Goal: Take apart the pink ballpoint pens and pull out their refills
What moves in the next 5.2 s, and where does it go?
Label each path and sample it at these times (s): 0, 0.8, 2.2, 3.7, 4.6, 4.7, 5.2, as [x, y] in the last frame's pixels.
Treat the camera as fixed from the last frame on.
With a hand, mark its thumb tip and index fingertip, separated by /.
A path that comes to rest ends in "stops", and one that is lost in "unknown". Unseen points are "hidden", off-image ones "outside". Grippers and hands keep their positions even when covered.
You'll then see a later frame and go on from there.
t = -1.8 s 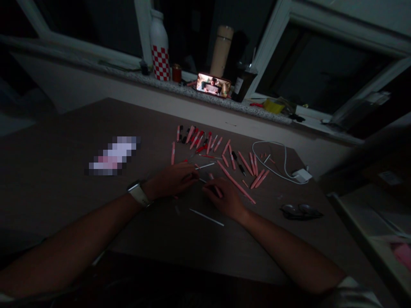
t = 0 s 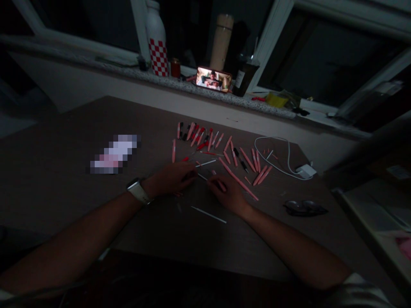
thin white pen refill: [204, 178] [204, 178] [204, 178] [218, 181] [218, 181] [218, 181] [221, 179]
pink pen barrel: [218, 181] [219, 178] [221, 175] [222, 176] [222, 176] [222, 176] [226, 176]
right hand: [209, 184]/[208, 185] [211, 185]/[209, 179] [221, 184]/[213, 174] [209, 181]/[212, 186] [210, 181]/[211, 183] [209, 182]/[210, 184] [212, 178]/[214, 181]

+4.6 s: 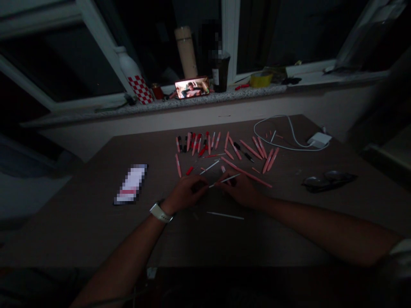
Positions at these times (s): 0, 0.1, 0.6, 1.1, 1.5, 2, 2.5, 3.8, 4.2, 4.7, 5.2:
thin white pen refill: [224, 181] [224, 181] [226, 178] [225, 178] [225, 179] [226, 179] [224, 180] [223, 183] [221, 187] [220, 189] [220, 190]
pink pen barrel: [226, 175] [225, 175] [229, 174] [227, 174] [227, 175] [227, 175] [226, 176] [224, 178] [223, 182] stops
right hand: [215, 183]/[218, 185] [215, 185]/[218, 186] [216, 180]/[220, 182] [215, 181]/[220, 183] [216, 182]/[221, 184] [215, 182]/[220, 185] [215, 185]/[219, 186] [214, 188]/[219, 188] [214, 193]/[217, 192] stops

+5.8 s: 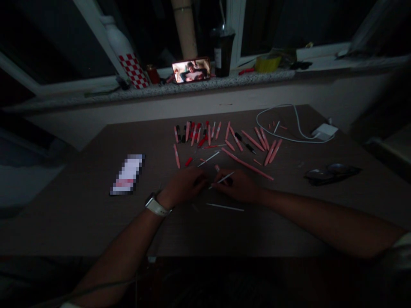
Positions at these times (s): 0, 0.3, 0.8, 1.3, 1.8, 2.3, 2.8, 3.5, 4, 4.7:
thin white pen refill: [221, 180] [222, 178] [223, 175] [224, 174] [223, 175] [223, 175] [222, 173] [209, 159] [209, 160] [201, 155]
pink pen barrel: [222, 174] [222, 173] [224, 170] [225, 170] [224, 170] [224, 169] [225, 167] [228, 166] [231, 165] [229, 163]
left hand: [205, 182]/[207, 180] [207, 180]/[204, 179] [195, 171]/[191, 171] [195, 170]/[193, 169] [206, 176]/[207, 173] [205, 179]/[212, 176] [207, 178]/[210, 176] [189, 159]/[192, 159] [189, 159]/[192, 160] [197, 163]/[196, 163]
right hand: [213, 187]/[216, 186] [213, 184]/[217, 184] [214, 179]/[217, 181] [215, 178]/[216, 178] [214, 180]/[214, 179] [214, 181]/[214, 180] [215, 178]/[212, 176] [221, 170]/[215, 168] [225, 163]/[218, 163] [226, 162]/[218, 159]

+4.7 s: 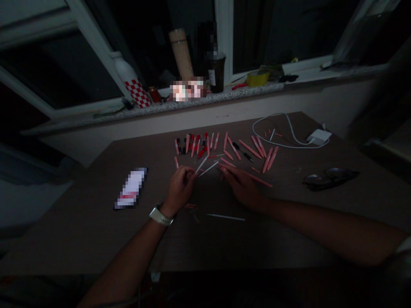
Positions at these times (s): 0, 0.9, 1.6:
thin white pen refill: [200, 166] [192, 176] [194, 180]
pink pen barrel: [227, 173] [219, 183] [221, 185]
left hand: [197, 175]/[196, 174] [206, 182]/[205, 180] [208, 183]/[208, 182]
right hand: [224, 172]/[217, 170] [214, 190]/[208, 186] [213, 190]/[210, 189]

